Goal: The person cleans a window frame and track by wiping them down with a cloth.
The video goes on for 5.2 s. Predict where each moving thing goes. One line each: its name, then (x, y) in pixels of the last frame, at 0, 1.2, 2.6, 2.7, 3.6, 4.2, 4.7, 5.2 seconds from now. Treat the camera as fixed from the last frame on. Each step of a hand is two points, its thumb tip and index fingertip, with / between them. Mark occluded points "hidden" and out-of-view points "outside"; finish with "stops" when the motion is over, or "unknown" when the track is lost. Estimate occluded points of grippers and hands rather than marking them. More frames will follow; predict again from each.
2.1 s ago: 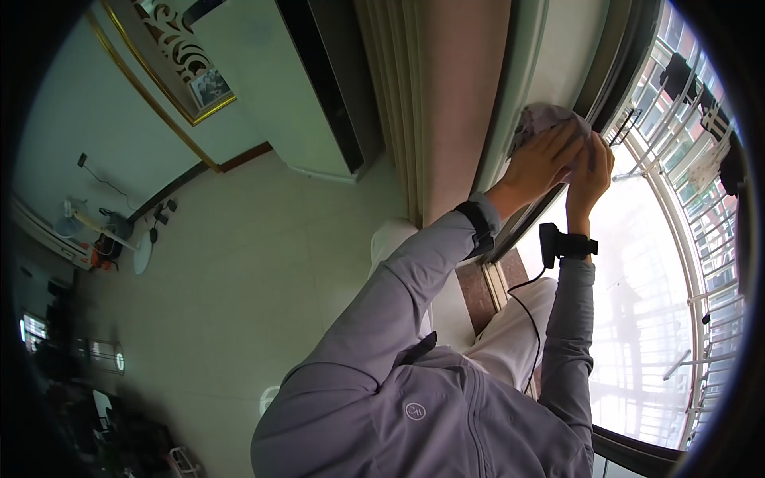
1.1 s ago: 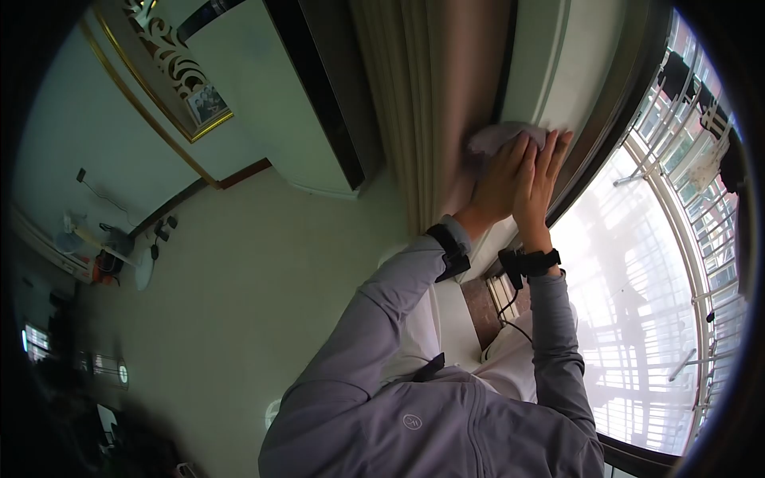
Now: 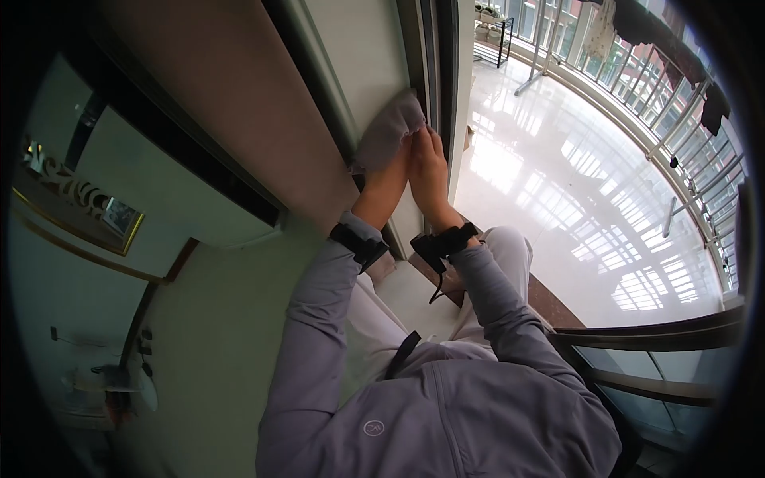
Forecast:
light purple cloth: (390, 129) (391, 211) (406, 211) (405, 211) (436, 164) (427, 182) (420, 192) (421, 173)
left hand: (406, 133)/(404, 118) (402, 218)/(401, 200) (415, 223)/(417, 205) (420, 226)/(421, 207) (431, 187)/(446, 178) (438, 205)/(442, 184) (442, 221)/(441, 193) (439, 198)/(440, 174)
right hand: (413, 143)/(420, 117) (410, 200)/(411, 196) (425, 209)/(427, 198) (424, 207)/(425, 198) (459, 145)/(460, 139) (439, 172)/(448, 157) (433, 180)/(439, 170) (433, 159)/(442, 149)

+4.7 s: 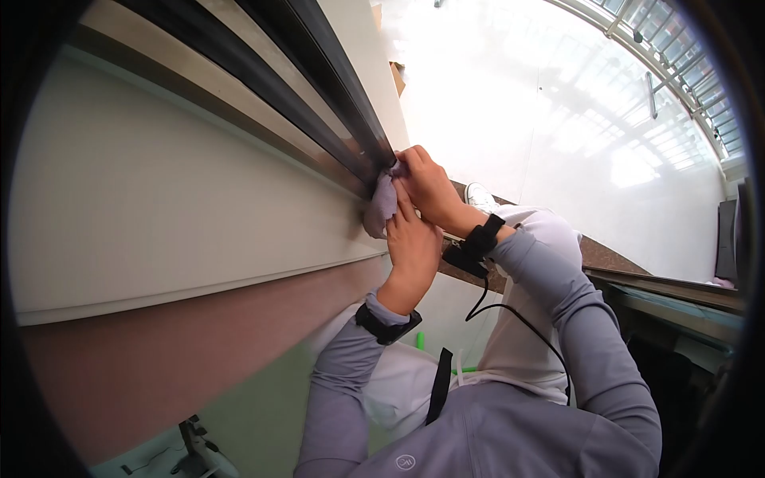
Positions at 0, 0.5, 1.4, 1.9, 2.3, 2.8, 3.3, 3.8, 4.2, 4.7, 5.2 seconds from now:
light purple cloth: (384, 200) (375, 183) (390, 180) (388, 182) (366, 179) (362, 167) (361, 158) (361, 163) (380, 187) stops
left hand: (430, 224)/(415, 187) (417, 203)/(406, 171) (423, 216)/(422, 186) (413, 224)/(416, 199) (395, 218)/(358, 186) (387, 202)/(347, 172) (384, 189)/(340, 160) (385, 195)/(343, 165) (392, 216)/(371, 186) (380, 217)/(369, 188) (397, 224)/(371, 193)
right hand: (397, 177)/(399, 156) (386, 156)/(394, 132) (409, 165)/(407, 153) (413, 163)/(408, 149) (383, 176)/(378, 161) (377, 170)/(373, 154) (366, 169)/(366, 150) (368, 169)/(369, 153) (388, 191)/(389, 179) (388, 190)/(389, 181) (391, 186)/(391, 177)

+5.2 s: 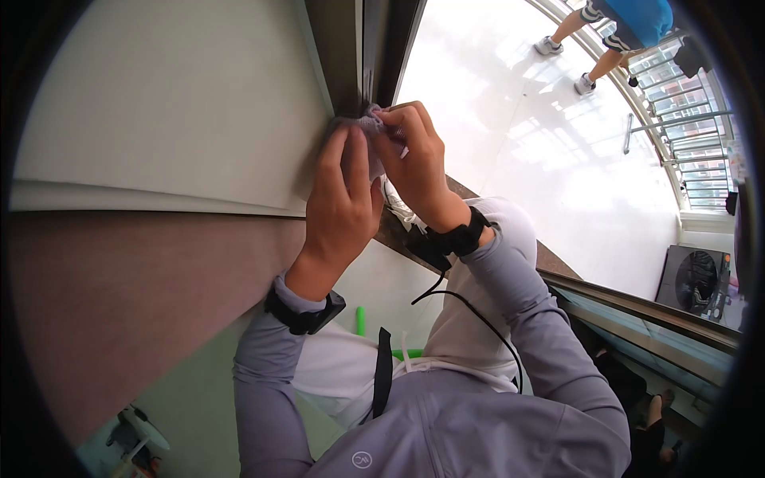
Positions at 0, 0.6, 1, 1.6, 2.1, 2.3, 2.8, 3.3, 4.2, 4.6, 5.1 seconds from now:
light purple cloth: (368, 129) (373, 118) (375, 124) (373, 121) (379, 126) (374, 123) (374, 124) (366, 134) (375, 114) (373, 121) (373, 139)
left hand: (372, 175)/(359, 127) (377, 176)/(379, 134) (389, 178)/(402, 142) (384, 171)/(396, 136) (390, 183)/(392, 138) (392, 177)/(396, 133) (394, 173)/(397, 133) (381, 176)/(388, 144) (373, 164)/(362, 119) (378, 172)/(360, 122) (372, 185)/(356, 137)
right hand: (376, 129)/(381, 118) (391, 112)/(392, 99) (396, 125)/(397, 108) (389, 122)/(390, 108) (389, 129)/(385, 120) (387, 117)/(386, 107) (385, 120)/(385, 107) (385, 130)/(386, 118) (376, 117)/(393, 110) (374, 123)/(393, 115) (371, 138)/(385, 133)

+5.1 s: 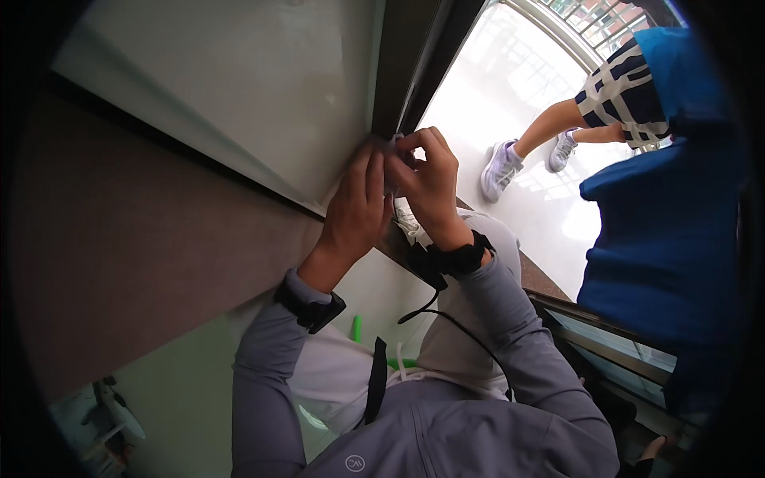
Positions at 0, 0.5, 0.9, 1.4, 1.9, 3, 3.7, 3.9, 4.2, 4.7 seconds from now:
light purple cloth: (392, 153) (430, 92) (446, 76) (423, 108) (410, 115) (441, 82) (437, 110) (427, 132) (447, 110) (428, 132)
left hand: (387, 194)/(378, 149) (414, 147)/(414, 85) unknown
right hand: (391, 151)/(404, 148) (429, 91)/(445, 87) (442, 74)/(458, 71) (422, 109)/(433, 100) (411, 118)/(425, 111) (458, 75)/(470, 68) (442, 92)/(438, 81) (427, 114)/(421, 104) (458, 90)/(451, 79) (429, 117)/(423, 107)

